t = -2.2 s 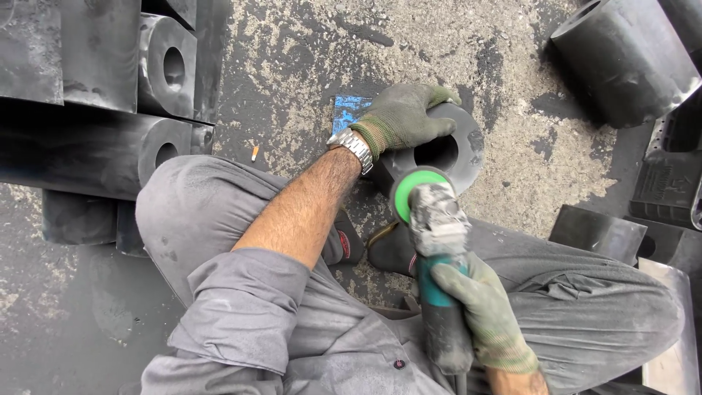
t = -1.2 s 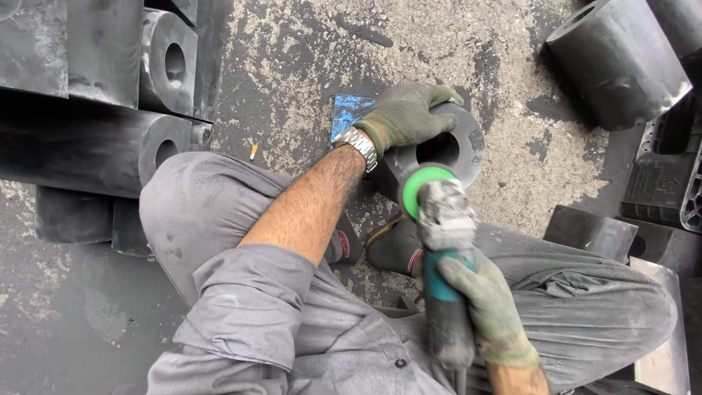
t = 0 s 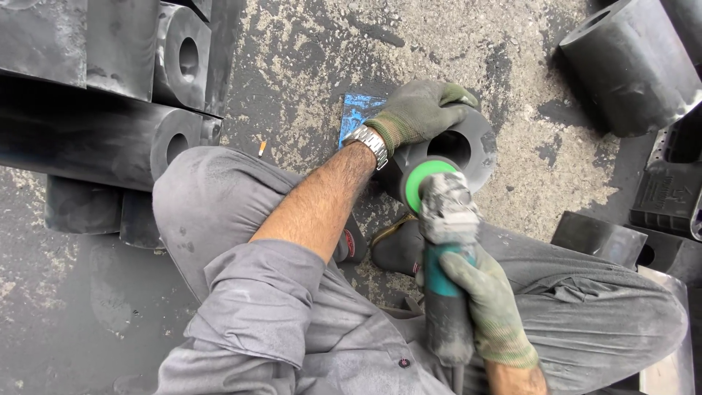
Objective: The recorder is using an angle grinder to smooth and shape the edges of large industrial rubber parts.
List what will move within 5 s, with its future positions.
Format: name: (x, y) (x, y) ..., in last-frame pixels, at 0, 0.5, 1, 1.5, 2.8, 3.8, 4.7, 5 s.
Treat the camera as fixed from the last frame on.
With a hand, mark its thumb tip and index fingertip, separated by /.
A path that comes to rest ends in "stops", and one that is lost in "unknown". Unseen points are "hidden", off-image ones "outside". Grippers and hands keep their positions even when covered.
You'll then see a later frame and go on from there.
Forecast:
teal angle grinder with green disc: (448, 259) (459, 297) (465, 304) (471, 300) (475, 294) (476, 299) (456, 285) (477, 295)
right hand: (445, 256)/(431, 244) (460, 297)/(441, 294) (463, 306)/(442, 294) (464, 305)/(444, 304) (473, 298)/(450, 288) (474, 300)/(454, 300) (455, 283)/(439, 286) (481, 287)/(459, 274)

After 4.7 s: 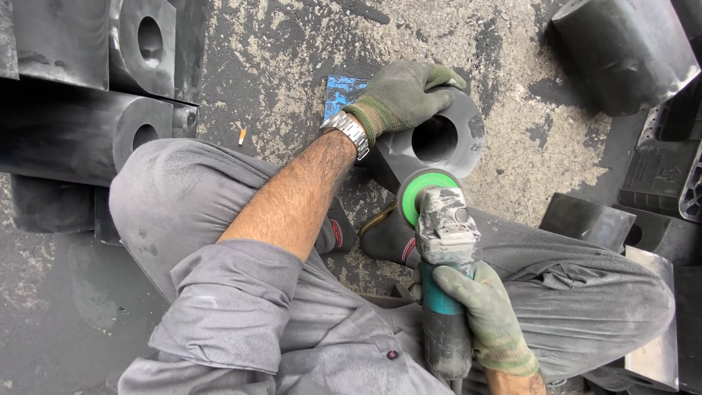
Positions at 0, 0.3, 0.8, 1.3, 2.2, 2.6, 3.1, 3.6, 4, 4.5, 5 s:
teal angle grinder with green disc: (444, 274) (465, 284) (460, 273) (455, 268) (469, 275) (452, 263) (459, 288) (435, 287) stops
left hand: (451, 99)/(459, 85) (450, 103)/(458, 88) (448, 101)/(458, 89) (449, 103)/(457, 89) (450, 98)/(456, 89) (448, 98)/(454, 86) (417, 117)/(432, 95) (420, 127)/(459, 100) (422, 126)/(460, 96) (426, 128)/(457, 99) (446, 101)/(450, 91)
right hand: (443, 273)/(427, 276) (469, 277)/(447, 263) (463, 268)/(440, 263) (459, 262)/(436, 252) (468, 266)/(444, 266) (447, 259)/(425, 265) (464, 287)/(439, 273) (429, 289)/(414, 282) (428, 288)/(411, 284) (438, 282)/(419, 277) (435, 278)/(417, 272)

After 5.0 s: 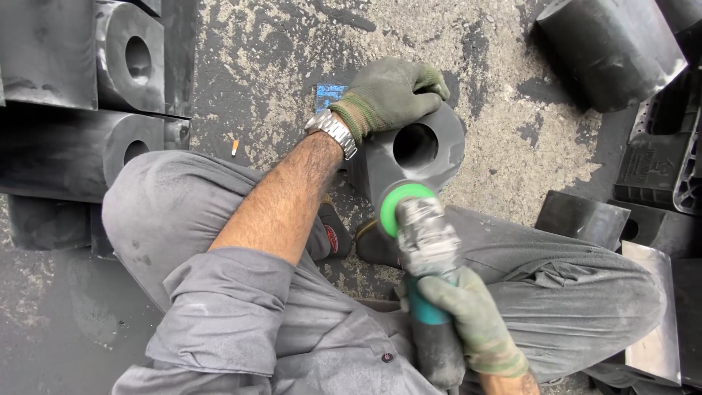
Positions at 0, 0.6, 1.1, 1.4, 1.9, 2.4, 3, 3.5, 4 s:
teal angle grinder with green disc: (429, 285) (422, 283) (421, 274) (443, 264) (436, 268) (450, 268) (423, 279) (444, 283) (443, 291)
left hand: (436, 103)/(439, 93) (441, 95)/(436, 98) (437, 86)/(439, 97) (439, 85)/(439, 97) (439, 86)/(439, 99) (441, 82)/(438, 97) (441, 80)/(440, 94) (435, 86)/(435, 99) (432, 85)/(435, 94)
right hand: (432, 278)/(416, 274) (416, 279)/(401, 279) (416, 271)/(403, 269) (448, 249)/(425, 246) (442, 254)/(422, 247) (459, 252)/(435, 246) (426, 273)/(409, 268) (446, 274)/(428, 271) (447, 286)/(427, 282)

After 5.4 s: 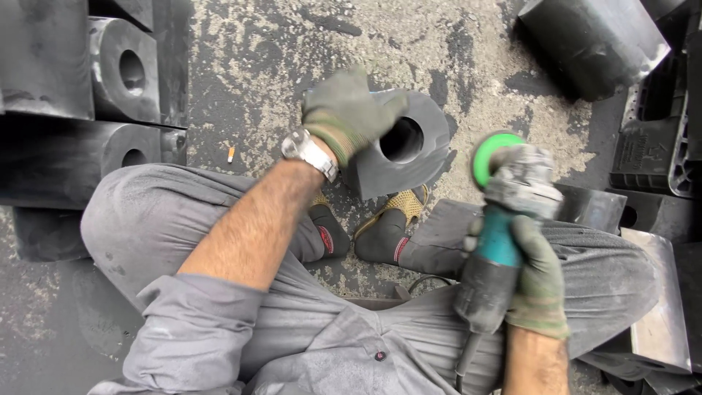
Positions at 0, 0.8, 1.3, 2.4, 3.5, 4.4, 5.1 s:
teal angle grinder with green disc: (501, 230) (422, 289) (448, 271) (451, 266) (446, 267) (456, 278) (430, 276)
left hand: (402, 98)/(358, 95) (396, 144)/(436, 111) (414, 132)/(416, 67) (415, 98)/(419, 75) (411, 98)/(416, 74) stops
right hand: (519, 225)/(485, 211) (418, 284)/(401, 279) (448, 259)/(427, 257) (454, 247)/(430, 248) (450, 252)/(427, 253) (457, 266)/(434, 264) (430, 268)/(414, 269)

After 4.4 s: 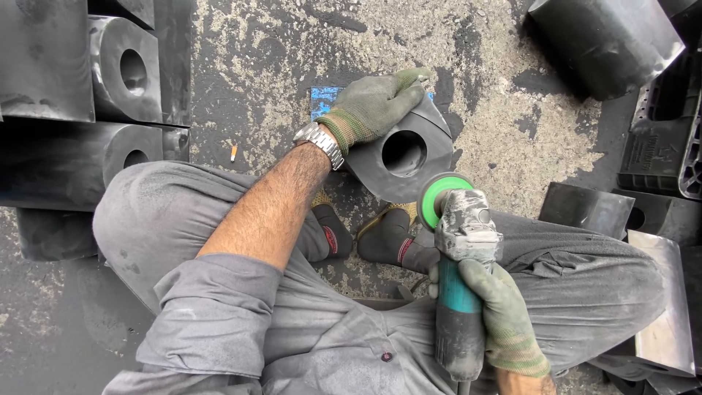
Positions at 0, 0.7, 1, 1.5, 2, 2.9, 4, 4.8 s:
teal angle grinder with green disc: (461, 276) (435, 275) (444, 275) (440, 272) (435, 269) (453, 271) (510, 247) (446, 278)
left hand: (421, 92)/(425, 71) (421, 92)/(421, 72) (418, 91)/(423, 74) (419, 93)/(424, 74) (418, 91)/(423, 75) (414, 87)/(422, 73) (430, 252)/(434, 218) (386, 133)/(389, 70)
right hand: (462, 265)/(439, 262) (434, 266)/(418, 267) (444, 264)/(425, 267) (438, 263)/(421, 265) (436, 258)/(419, 258) (455, 255)/(432, 254) (550, 236)/(499, 215) (456, 276)/(426, 261)

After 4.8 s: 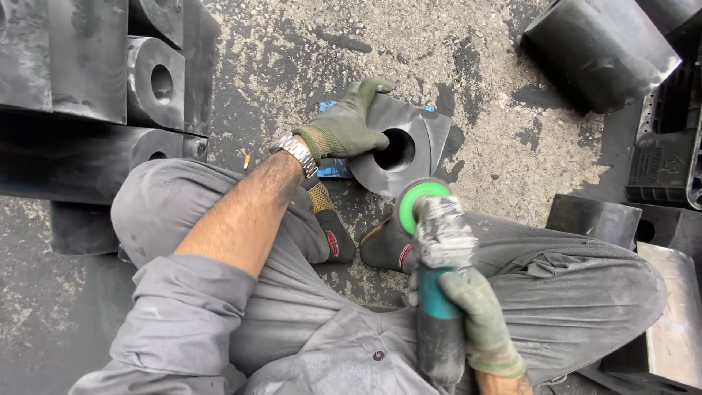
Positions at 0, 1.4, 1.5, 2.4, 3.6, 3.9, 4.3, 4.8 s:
teal angle grinder with green disc: (441, 281) (396, 266) (419, 263) (419, 283) (421, 269) (432, 275) (488, 277) (495, 272)
left hand: (386, 142)/(389, 85) (388, 117)/(384, 101) (389, 110)/(386, 101) (384, 103)/(384, 90) (388, 103)/(386, 101) (387, 106)/(391, 87) (378, 151)/(367, 75) (379, 169)/(373, 119)
right hand: (449, 277)/(422, 264) (399, 257)/(385, 261) (419, 250)/(399, 247) (419, 277)/(402, 279) (425, 259)/(404, 258) (432, 270)/(412, 264) (507, 280)/(478, 255) (522, 273)/(486, 243)

